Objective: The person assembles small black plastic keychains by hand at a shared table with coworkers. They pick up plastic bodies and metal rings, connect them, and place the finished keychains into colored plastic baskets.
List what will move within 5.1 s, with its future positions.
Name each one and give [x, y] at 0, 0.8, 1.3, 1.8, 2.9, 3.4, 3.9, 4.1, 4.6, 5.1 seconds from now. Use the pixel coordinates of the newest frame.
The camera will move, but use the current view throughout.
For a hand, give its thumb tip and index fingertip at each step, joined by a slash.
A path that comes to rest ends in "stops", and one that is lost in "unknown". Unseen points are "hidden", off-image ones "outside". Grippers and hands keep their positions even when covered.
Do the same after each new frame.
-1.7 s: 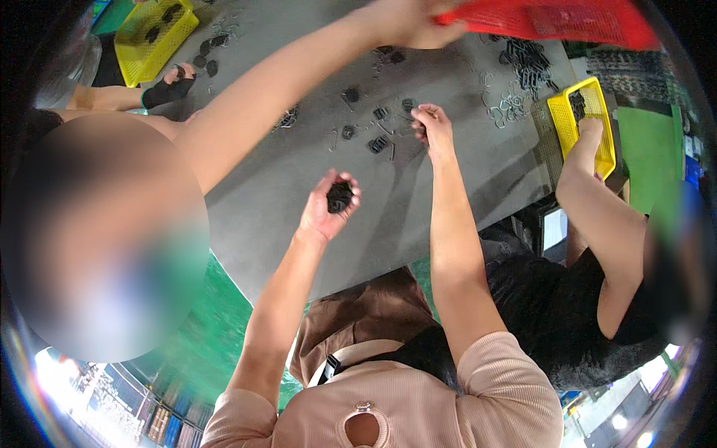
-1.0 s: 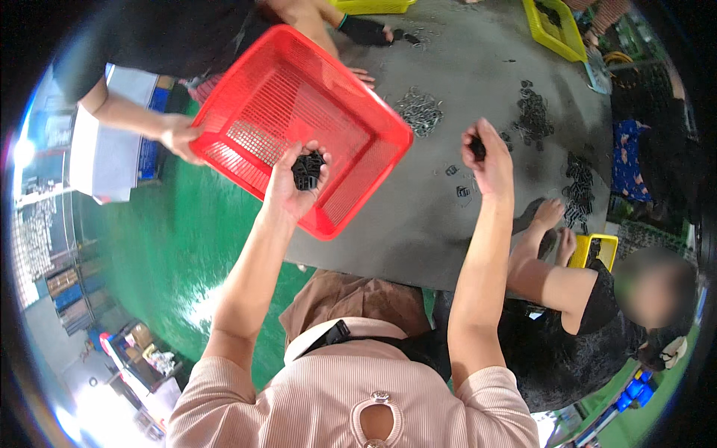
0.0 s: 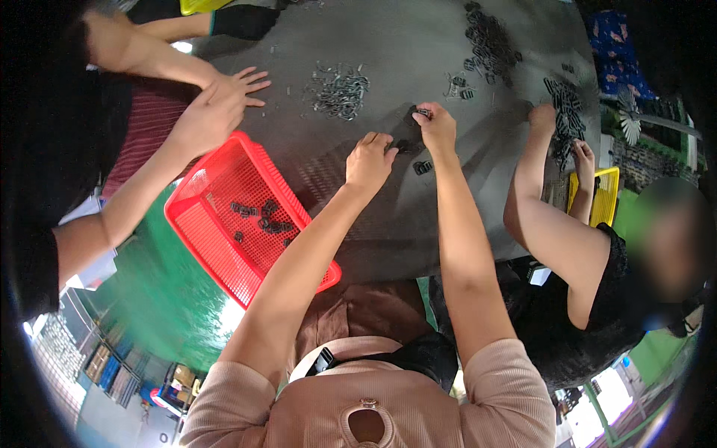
black plastic keychain body: [392, 147] [406, 163] [398, 160] [391, 155] [268, 222] hidden hidden hidden hidden hidden
black plastic keychain body: [423, 113] [455, 162] [431, 169] [423, 162] hidden hidden hidden hidden hidden hidden
pile of metal hooks: [338, 90] [338, 90] [338, 90] [338, 90] [338, 90] [361, 165] [367, 159] stops
left hand: [392, 152]/[388, 141] [405, 158]/[404, 157] [400, 152]/[401, 156] [388, 156]/[385, 156] [275, 228]/[269, 243] [272, 241]/[271, 232] [343, 264]/[353, 259] [335, 254]/[343, 249] [328, 250]/[338, 244] [323, 242]/[335, 235]
right hand: [416, 116]/[422, 108] [462, 152]/[462, 153] [425, 175]/[434, 167] [420, 170]/[430, 163] [387, 208]/[402, 188] [339, 179]/[345, 146] [336, 169]/[348, 134] [357, 224]/[371, 196] [446, 83]/[443, 66] [429, 86]/[454, 72]

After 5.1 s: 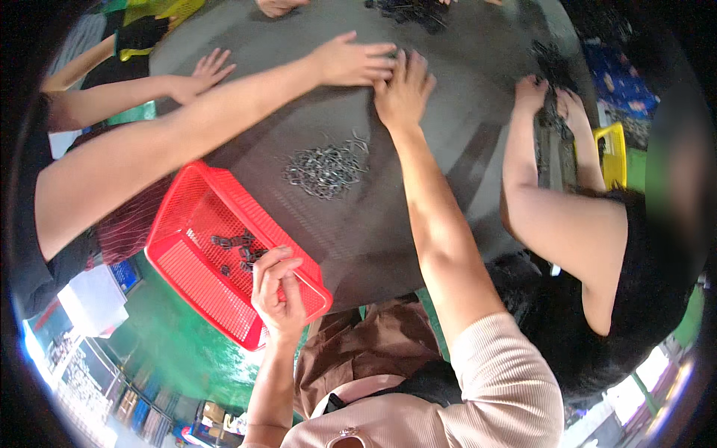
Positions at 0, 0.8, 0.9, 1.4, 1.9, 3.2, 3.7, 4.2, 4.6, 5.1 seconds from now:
pile of metal hooks: [326, 170] [353, 155] [378, 153] [484, 199] [529, 182] stops
left hand: [286, 271]/[295, 261] [270, 294]/[279, 292] [269, 294]/[280, 292] [273, 286]/[288, 282] [279, 273]/[295, 270] [352, 104]/[330, 80] [359, 114]/[336, 89] [353, 120]/[332, 94] stops
right hand: [379, 76]/[402, 55] [312, 160]/[314, 135] [337, 152]/[342, 128] [461, 158]/[472, 142] [382, 160]/[396, 133] [467, 58]/[492, 52] [308, 10]/outside [525, 10]/[543, 22] [466, 5]/outside outside

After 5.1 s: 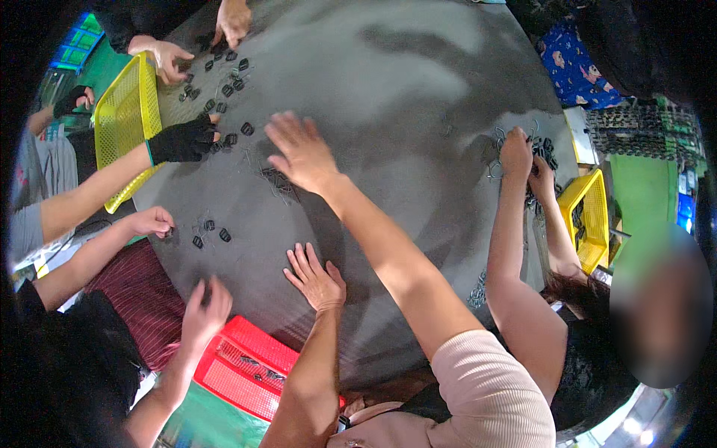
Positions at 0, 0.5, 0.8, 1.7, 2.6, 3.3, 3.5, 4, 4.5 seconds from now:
right hand: [274, 156]/[274, 124] [348, 131]/[363, 102] [463, 128]/[493, 131] [307, 107]/[324, 81] [325, 195]/[350, 167] [293, 138]/[288, 120] [343, 120]/[349, 96] [446, 148]/[467, 135] [443, 199]/[464, 186]

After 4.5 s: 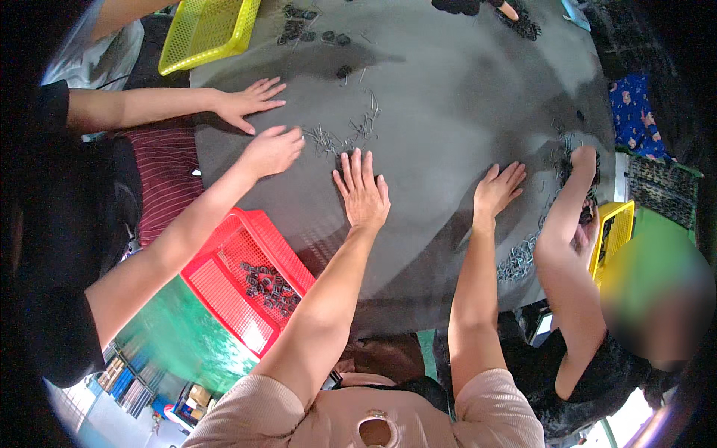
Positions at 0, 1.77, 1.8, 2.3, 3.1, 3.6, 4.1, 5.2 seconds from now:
black plastic keychain body: hidden hidden hidden [420, 118] [424, 170] [426, 207] [424, 180] [284, 280]
left hand: [379, 179]/[364, 154] [374, 162]/[360, 134] [374, 163]/[361, 135] [387, 177]/[372, 149] [405, 274]/[412, 257] [396, 196]/[396, 182] [372, 252]/[378, 240] [258, 270]/[281, 259]
right hand: [496, 165]/[517, 161] [568, 118]/[568, 114] [568, 117]/[567, 114] [428, 112]/[429, 108] outside [446, 204]/[441, 188] [412, 197]/[423, 184] [276, 244]/[276, 231]

